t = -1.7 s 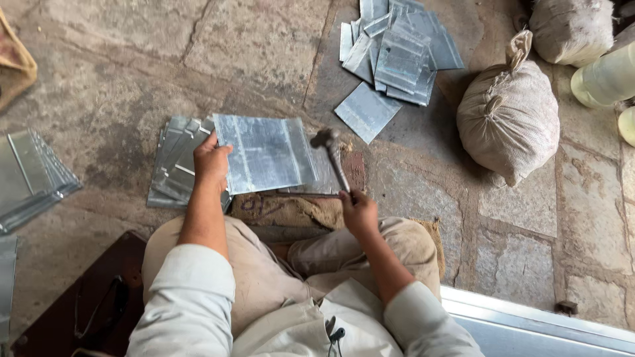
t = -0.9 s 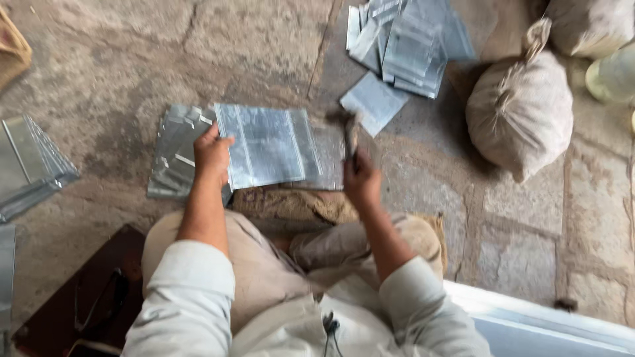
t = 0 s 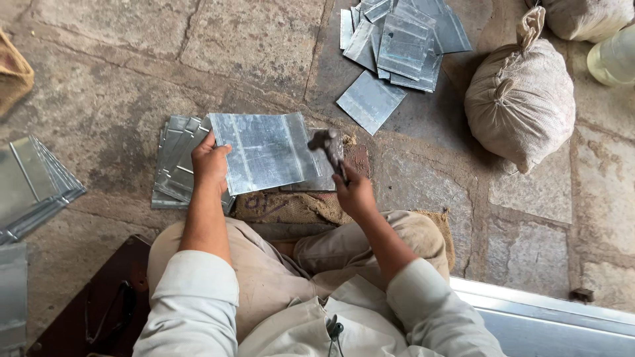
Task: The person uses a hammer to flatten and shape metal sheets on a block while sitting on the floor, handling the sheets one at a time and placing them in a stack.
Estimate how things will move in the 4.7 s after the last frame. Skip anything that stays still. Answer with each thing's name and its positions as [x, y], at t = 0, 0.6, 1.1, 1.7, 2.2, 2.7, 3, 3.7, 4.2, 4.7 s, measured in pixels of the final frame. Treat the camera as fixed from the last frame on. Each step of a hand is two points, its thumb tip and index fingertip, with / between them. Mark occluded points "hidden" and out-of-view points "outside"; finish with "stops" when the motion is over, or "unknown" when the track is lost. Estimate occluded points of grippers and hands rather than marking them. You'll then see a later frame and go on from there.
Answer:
hammer: [336, 164] [349, 152] [347, 165] [337, 176] [349, 156] [333, 155] [334, 148] [335, 139] [336, 144] [373, 186]
galvanized metal sheet: [264, 152] [265, 151] [264, 149] [264, 152] [267, 152] [272, 153] [273, 157] [275, 155] [277, 157] [303, 139]
left hand: [230, 144]/[227, 123] [229, 142]/[226, 123] [229, 142]/[227, 122] [228, 140]/[225, 121] [231, 144]/[229, 123] [230, 145]/[228, 124] [230, 146]/[229, 125] [231, 146]/[231, 125] [229, 146]/[229, 125] [257, 152]/[270, 143]
right hand: [337, 176]/[342, 160] [345, 173]/[354, 156] [341, 181]/[351, 160] [337, 190]/[343, 174] [344, 174]/[349, 160] [334, 170]/[339, 156] [334, 165]/[341, 148] [332, 154]/[338, 138] [338, 158]/[340, 148] [370, 183]/[369, 185]

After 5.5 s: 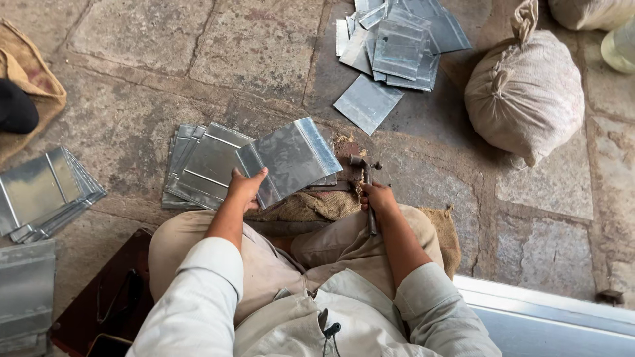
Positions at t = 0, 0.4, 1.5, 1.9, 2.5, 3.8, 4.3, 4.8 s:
hammer: [368, 186] [373, 189] [364, 106] [354, 132] [364, 132] [428, 155] [482, 73] [363, 99]
left hand: [266, 172]/[236, 169] [259, 176]/[234, 151] [270, 162]/[234, 151] [270, 162]/[238, 148] [268, 163]/[239, 148] [267, 162]/[232, 151] stops
right hand: [364, 184]/[366, 187] [367, 188]/[369, 191] [363, 135]/[375, 114] [353, 147]/[352, 139] [356, 149]/[357, 138] [389, 164]/[380, 153] [434, 123]/[439, 100] [370, 136]/[376, 143]

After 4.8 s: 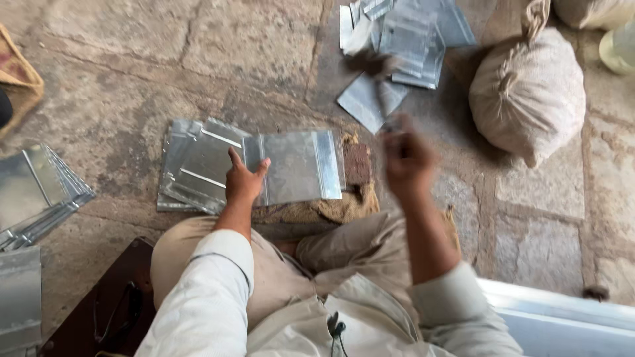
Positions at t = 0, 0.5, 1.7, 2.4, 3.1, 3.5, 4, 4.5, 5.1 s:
hammer: [382, 99] [343, 162] [451, 168] [457, 178] [382, 173] [500, 92] [377, 122] [343, 177] [373, 180]
right hand: [388, 140]/[393, 147] [355, 171]/[356, 171] [410, 178]/[400, 170] [408, 181]/[406, 164] [377, 180]/[371, 178] [459, 154]/[461, 132] [384, 163]/[383, 163] [358, 186]/[357, 183] [371, 193]/[371, 187]

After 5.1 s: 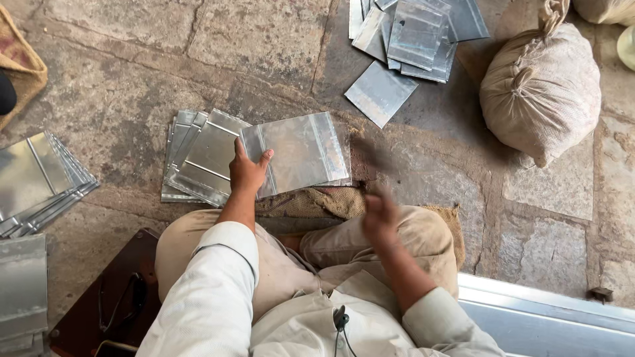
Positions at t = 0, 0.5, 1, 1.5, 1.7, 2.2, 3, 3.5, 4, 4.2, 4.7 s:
hammer: [375, 177] [526, 174] [440, 113] [367, 153] [465, 126] [367, 139] [435, 127] [377, 145] [348, 176] [375, 176] [347, 189]
galvanized metal sheet: [294, 155] [289, 154] [288, 155] [288, 152] [288, 155] [286, 151] [281, 150] [281, 148] [279, 150] [280, 149] [276, 146]
left hand: [273, 153]/[235, 140] [268, 152]/[233, 143] [268, 152]/[237, 150] [267, 152]/[235, 151] [266, 150]/[234, 150] [266, 150]/[232, 150] [261, 148]/[229, 149] [260, 146]/[228, 148] stops
right hand: [373, 189]/[373, 183] [448, 192]/[445, 169] [427, 172]/[427, 153] [368, 183]/[369, 188] [443, 177]/[436, 163] [380, 176]/[380, 163] [424, 184]/[414, 169] [384, 183]/[384, 174] [360, 203]/[362, 193] [375, 203]/[373, 194] [353, 211]/[356, 204]

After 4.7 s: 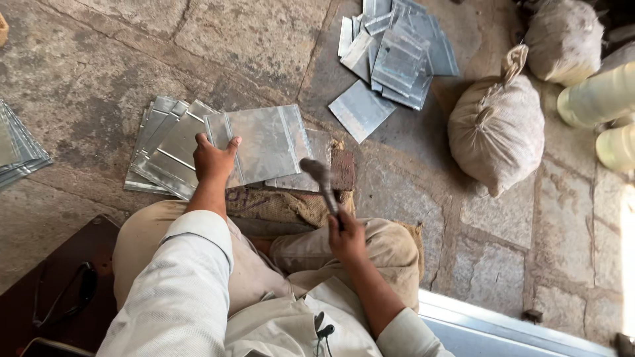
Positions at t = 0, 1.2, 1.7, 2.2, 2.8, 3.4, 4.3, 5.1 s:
hammer: [327, 193] [351, 135] [325, 144] [314, 168] [346, 191] [346, 188] [346, 200] [356, 204]
galvanized metal sheet: [259, 145] [274, 162] [271, 162] [265, 150] [271, 148] [394, 48] stops
ribbed galvanized metal sheet: [183, 145] [183, 145] [183, 145] [183, 145] [183, 145] [183, 145] [202, 147] [208, 153]
left hand: [240, 139]/[207, 138] [251, 148]/[220, 133] [249, 146]/[219, 141] [240, 141]/[214, 142] [242, 141]/[247, 146] [388, 105]/[387, 111] [170, 140]/[154, 148] [148, 139]/[143, 161]
right hand: [332, 215]/[334, 209] [342, 157]/[339, 156] [328, 161]/[331, 160] [326, 179]/[325, 178] [337, 200]/[339, 203] [334, 201]/[338, 203] [333, 207]/[340, 209] [344, 215]/[347, 212]

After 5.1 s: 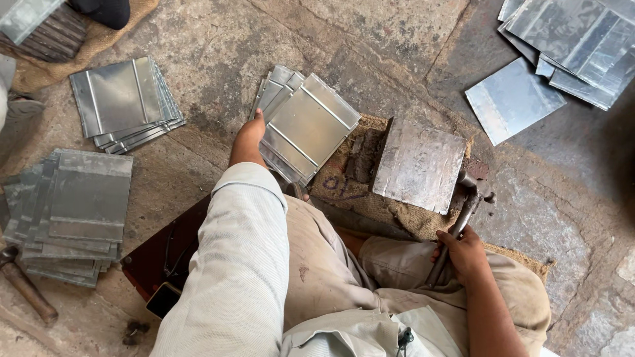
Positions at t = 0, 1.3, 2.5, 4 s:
hammer: [459, 223] [444, 210] [452, 205] [415, 200]
ribbed galvanized metal sheet: [309, 126] [348, 59] [354, 138] [366, 126]
left hand: [258, 108]/[252, 126] [269, 89]/[275, 89] [324, 138]/[298, 128] [344, 127]/[314, 118]
right hand: [440, 231]/[445, 228] [425, 220]/[430, 217] [439, 214]/[439, 214] [428, 230]/[423, 228]

